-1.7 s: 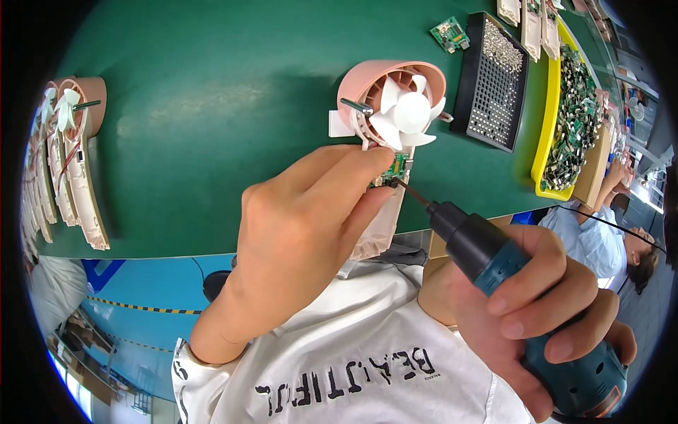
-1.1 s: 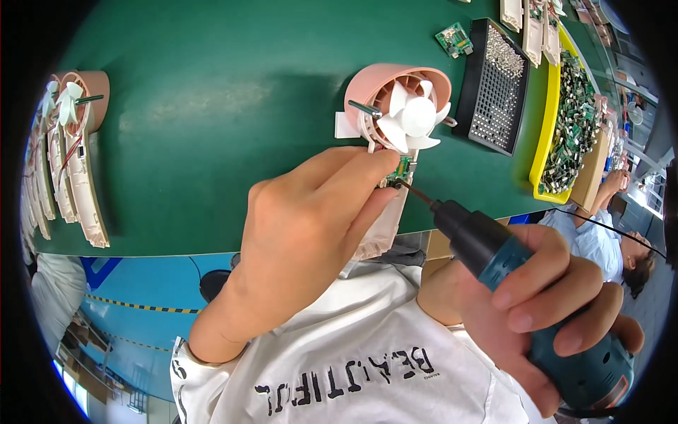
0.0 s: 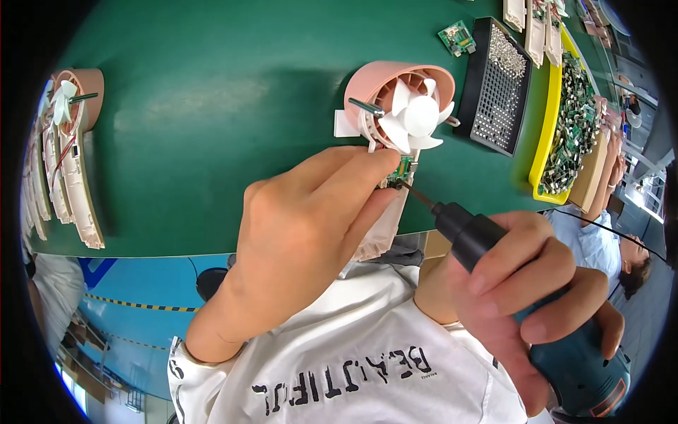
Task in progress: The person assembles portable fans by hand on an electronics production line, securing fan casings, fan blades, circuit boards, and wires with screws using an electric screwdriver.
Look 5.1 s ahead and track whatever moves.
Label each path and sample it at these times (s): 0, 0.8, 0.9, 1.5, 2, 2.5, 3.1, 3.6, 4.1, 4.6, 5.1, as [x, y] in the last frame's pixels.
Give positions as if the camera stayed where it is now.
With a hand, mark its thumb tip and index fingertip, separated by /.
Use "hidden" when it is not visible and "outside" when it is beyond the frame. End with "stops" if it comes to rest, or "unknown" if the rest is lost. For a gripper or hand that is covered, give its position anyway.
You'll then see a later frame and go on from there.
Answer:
teal electric screwdriver: [524, 297] [525, 293] [531, 295] [549, 254] [448, 192] [445, 194] [440, 194] [433, 195] stops
pink fan casing with white blades: [393, 156] [390, 155] [398, 155] [389, 154] [385, 175] [382, 181] [380, 184] stops
left hand: [380, 194]/[384, 158] [381, 194]/[386, 156] [385, 195]/[391, 156] [375, 193]/[381, 152] [360, 204]/[369, 164] [358, 207]/[365, 172] [356, 202]/[344, 198] [359, 186]/[343, 187] [360, 187]/[344, 191] [356, 194]/[339, 194] [356, 190]/[345, 189]
right hand: [508, 418]/[616, 352] outside/[627, 358] outside/[594, 368] [522, 274]/[554, 184] [404, 220]/[416, 158] [399, 221]/[410, 166] [394, 223]/[404, 171] [385, 222]/[401, 175] [384, 222]/[399, 176] [393, 228]/[397, 178] [390, 223]/[398, 179]

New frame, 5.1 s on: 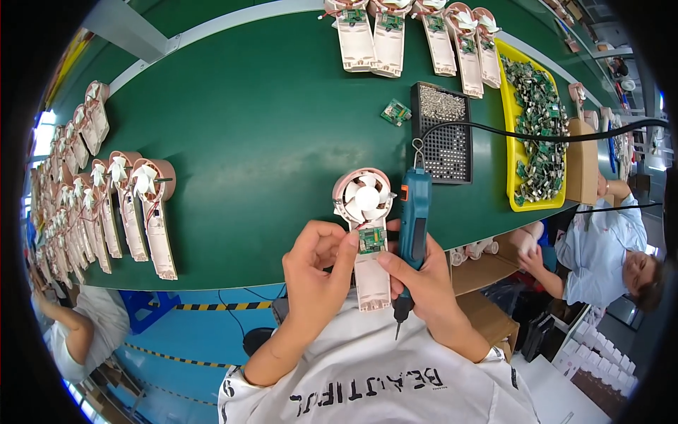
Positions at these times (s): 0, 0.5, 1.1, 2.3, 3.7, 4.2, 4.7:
teal electric screwdriver: [413, 233] [416, 240] [418, 236] [410, 234] [360, 115] [355, 112] [354, 113]
pink fan casing with white blades: [369, 233] [370, 236] [367, 235] [364, 236] [301, 105] stops
left hand: [352, 236]/[344, 237] [355, 237]/[347, 239] [352, 236]/[344, 239] [345, 239]/[340, 239] [279, 101]/[276, 105] [281, 101]/[279, 106] [277, 106]/[274, 110]
right hand: [382, 257]/[389, 226] [385, 265]/[390, 231] [386, 263]/[390, 231] [381, 266]/[381, 234] [322, 124]/[328, 108] [320, 126]/[326, 108] [316, 128]/[324, 110]

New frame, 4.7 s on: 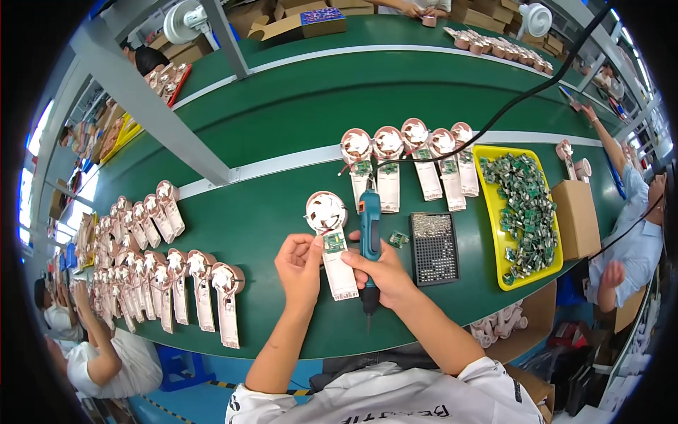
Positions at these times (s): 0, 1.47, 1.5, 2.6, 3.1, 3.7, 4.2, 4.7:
teal electric screwdriver: [370, 242] [515, 237] [508, 237] [395, 296] [411, 304] [374, 320] [386, 308] [383, 309]
pink fan casing with white blades: [334, 241] [342, 182] stops
pink fan casing with white blades: [228, 301] [228, 301] [228, 301] [231, 297] [348, 315] stops
small green circuit board: [398, 240] [398, 240] [398, 240] [382, 307] [390, 323] [358, 326] stops
left hand: [317, 239]/[316, 241] [337, 197]/[332, 186] [354, 212]/[349, 194] [236, 302]/[236, 290] [341, 317]/[340, 309] [341, 317]/[338, 309] [345, 325]/[342, 316] [344, 328]/[344, 318]
right hand: [345, 255]/[350, 240] [505, 251]/[513, 231] [494, 256]/[501, 235] [387, 317]/[371, 297] [388, 336]/[393, 313] [366, 337]/[370, 312] [364, 327]/[375, 318] [364, 331]/[373, 318]

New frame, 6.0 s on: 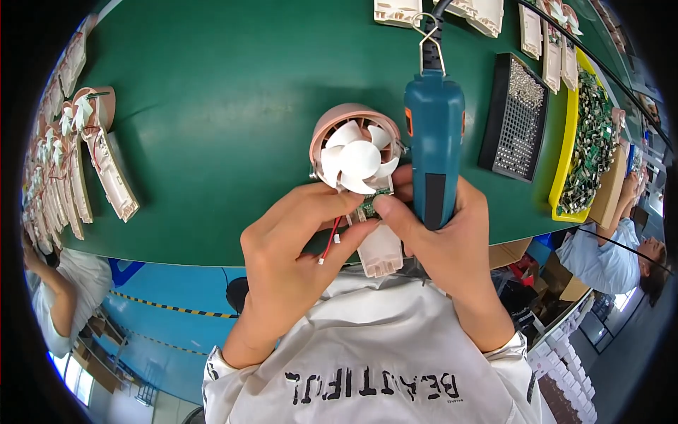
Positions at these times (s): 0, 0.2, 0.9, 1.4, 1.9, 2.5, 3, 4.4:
teal electric screwdriver: [435, 159] [435, 158] [621, 238] [619, 224] [616, 212] [621, 204] [621, 251] [512, 193]
pink fan casing with white blades: [368, 191] [368, 191] [410, 161] [423, 154] [420, 152] [426, 151] [446, 152] [445, 165]
small green circuit board: [369, 209] [371, 206] [413, 171] [428, 168] [426, 170] [431, 167] [450, 166] [450, 174]
left hand: [366, 225]/[350, 198] [369, 225]/[354, 196] [403, 193]/[397, 162] [415, 190]/[410, 154] [413, 194]/[409, 157] [419, 191]/[415, 154] [433, 185]/[437, 151] [433, 184]/[434, 153]

